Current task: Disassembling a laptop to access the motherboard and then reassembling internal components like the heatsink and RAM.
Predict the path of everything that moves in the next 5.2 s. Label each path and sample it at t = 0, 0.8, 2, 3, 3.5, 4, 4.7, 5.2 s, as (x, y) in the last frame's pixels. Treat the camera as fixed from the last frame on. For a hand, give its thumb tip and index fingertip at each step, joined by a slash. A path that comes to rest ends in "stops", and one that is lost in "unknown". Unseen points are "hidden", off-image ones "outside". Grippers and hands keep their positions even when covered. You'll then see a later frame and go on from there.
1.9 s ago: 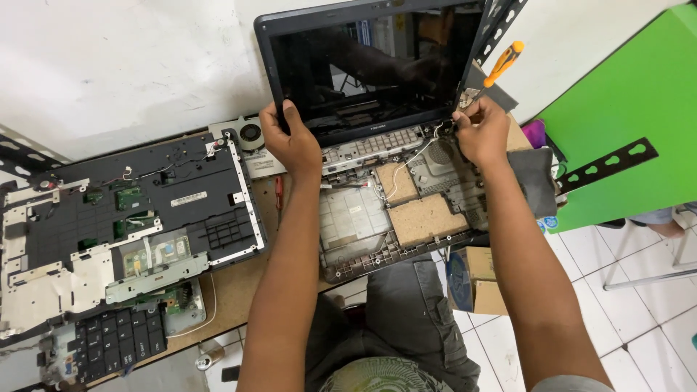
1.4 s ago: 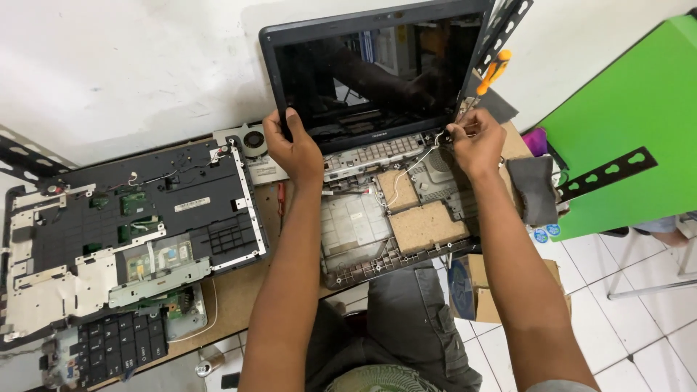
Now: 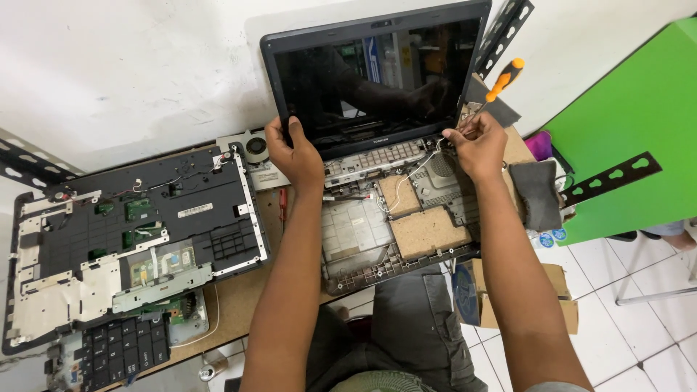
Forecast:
right hand: (446, 130)/(466, 132) (485, 101)/(495, 83) (489, 93)/(501, 91) (496, 93)/(489, 87) (504, 98)/(489, 92) (497, 100)/(485, 91) (489, 102)/(480, 94) (485, 103)/(483, 95)

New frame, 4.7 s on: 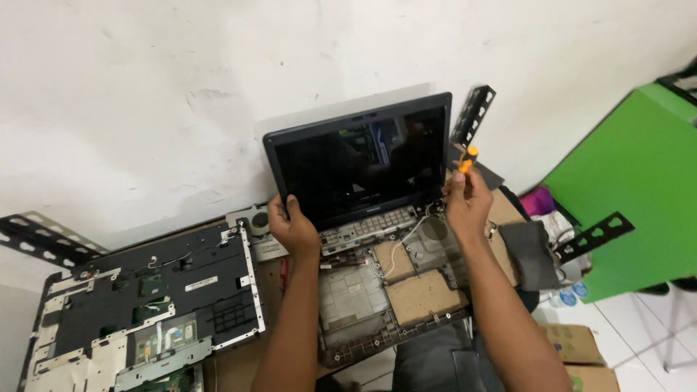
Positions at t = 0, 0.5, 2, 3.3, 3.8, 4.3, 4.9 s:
orange-handled screwdriver: (465, 167) (460, 166) (475, 167) (465, 168) (474, 174) (544, 169) (525, 177)
right hand: (462, 172)/(454, 166) (458, 173)/(457, 166) (477, 173)/(466, 168) (459, 168)/(468, 176) (464, 171)/(476, 182) (540, 168)/(542, 181) (519, 177)/(520, 183)

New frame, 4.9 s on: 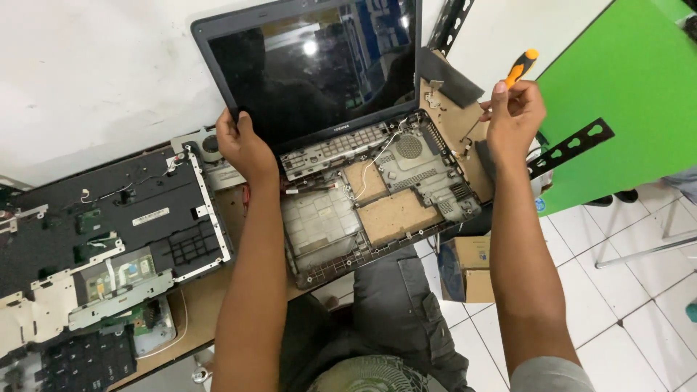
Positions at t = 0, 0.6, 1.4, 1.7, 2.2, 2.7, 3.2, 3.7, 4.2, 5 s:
orange-handled screwdriver: (510, 83) (517, 88) (469, 62) (380, 69) (342, 80) (367, 89) (364, 101) (354, 116) (347, 124) (344, 123)
left hand: (239, 119)/(233, 107) (249, 114)/(221, 102) (302, 122)/(311, 113) (290, 153)/(304, 138) (302, 177)/(314, 175) (273, 152)/(277, 145) (268, 147)/(272, 141) (260, 142)/(267, 142) (252, 144)/(260, 150) (248, 150)/(259, 144)
right hand: (504, 84)/(504, 90) (513, 87)/(512, 92) (458, 65)/(453, 73) (372, 73)/(370, 82) (337, 84)/(334, 92) (364, 84)/(357, 85) (363, 96)/(354, 97) (351, 110)/(347, 111) (339, 124)/(339, 119) (341, 126)/(337, 114)

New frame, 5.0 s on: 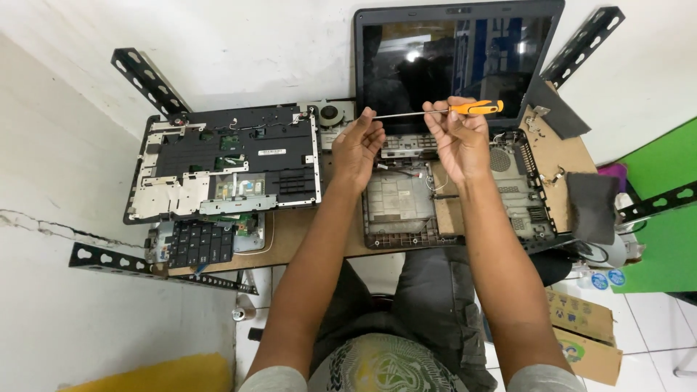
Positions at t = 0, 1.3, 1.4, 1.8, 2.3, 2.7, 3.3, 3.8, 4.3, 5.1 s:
orange-handled screwdriver: (454, 109) (409, 101) (406, 99) (411, 95) (419, 95) (411, 97) (402, 99) (395, 102) stops
left hand: (367, 113)/(373, 113) (384, 182)/(367, 156) (386, 182)/(367, 152) (369, 172)/(362, 141) (359, 78)/(355, 79) (352, 87)/(363, 79) (332, 89)/(356, 75) (331, 87)/(358, 75) (332, 90)/(357, 78) (333, 90)/(357, 80)
right hand: (451, 111)/(451, 100) (396, 102)/(400, 100) (393, 99)/(396, 98) (401, 94)/(401, 93) (407, 95)/(405, 94) (398, 99)/(400, 98) (389, 103)/(390, 100) (381, 108)/(383, 102) (373, 113)/(384, 108) (380, 108)/(391, 109)

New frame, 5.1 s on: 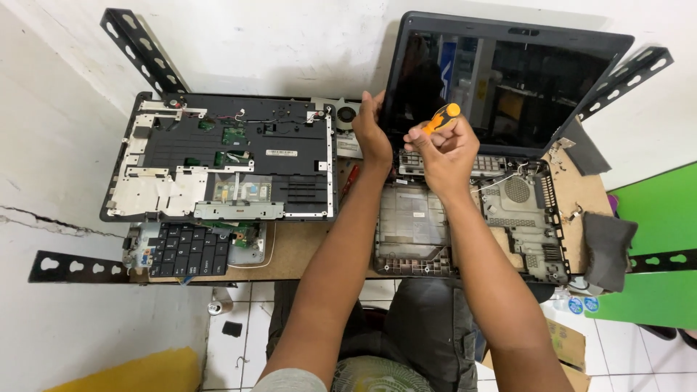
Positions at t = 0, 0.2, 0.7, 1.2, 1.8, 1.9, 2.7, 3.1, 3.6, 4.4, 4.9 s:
right hand: (415, 127)/(427, 129) (427, 122)/(419, 115) (428, 125)/(418, 120) (415, 130)/(420, 122) (433, 124)/(424, 108) (431, 124)/(418, 120) (430, 129)/(414, 127) (417, 130)/(429, 127) (416, 126)/(415, 135) (439, 128)/(424, 118) (425, 129)/(416, 124)

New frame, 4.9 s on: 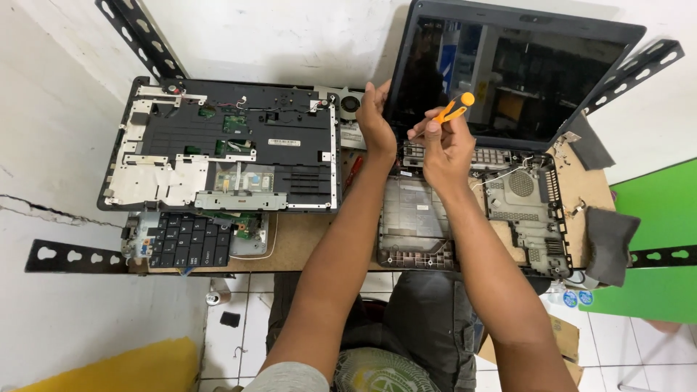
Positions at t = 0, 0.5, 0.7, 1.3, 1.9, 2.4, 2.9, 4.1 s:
orange-handled screwdriver: (448, 114) (447, 114) (448, 115) (443, 115) (431, 109) (431, 102) stops
right hand: (435, 121)/(425, 115) (435, 122)/(425, 117) (435, 121)/(424, 117) (424, 118)/(419, 121) (411, 117)/(414, 117) (420, 109)/(414, 105) (422, 108)/(424, 115) (426, 107)/(416, 112)

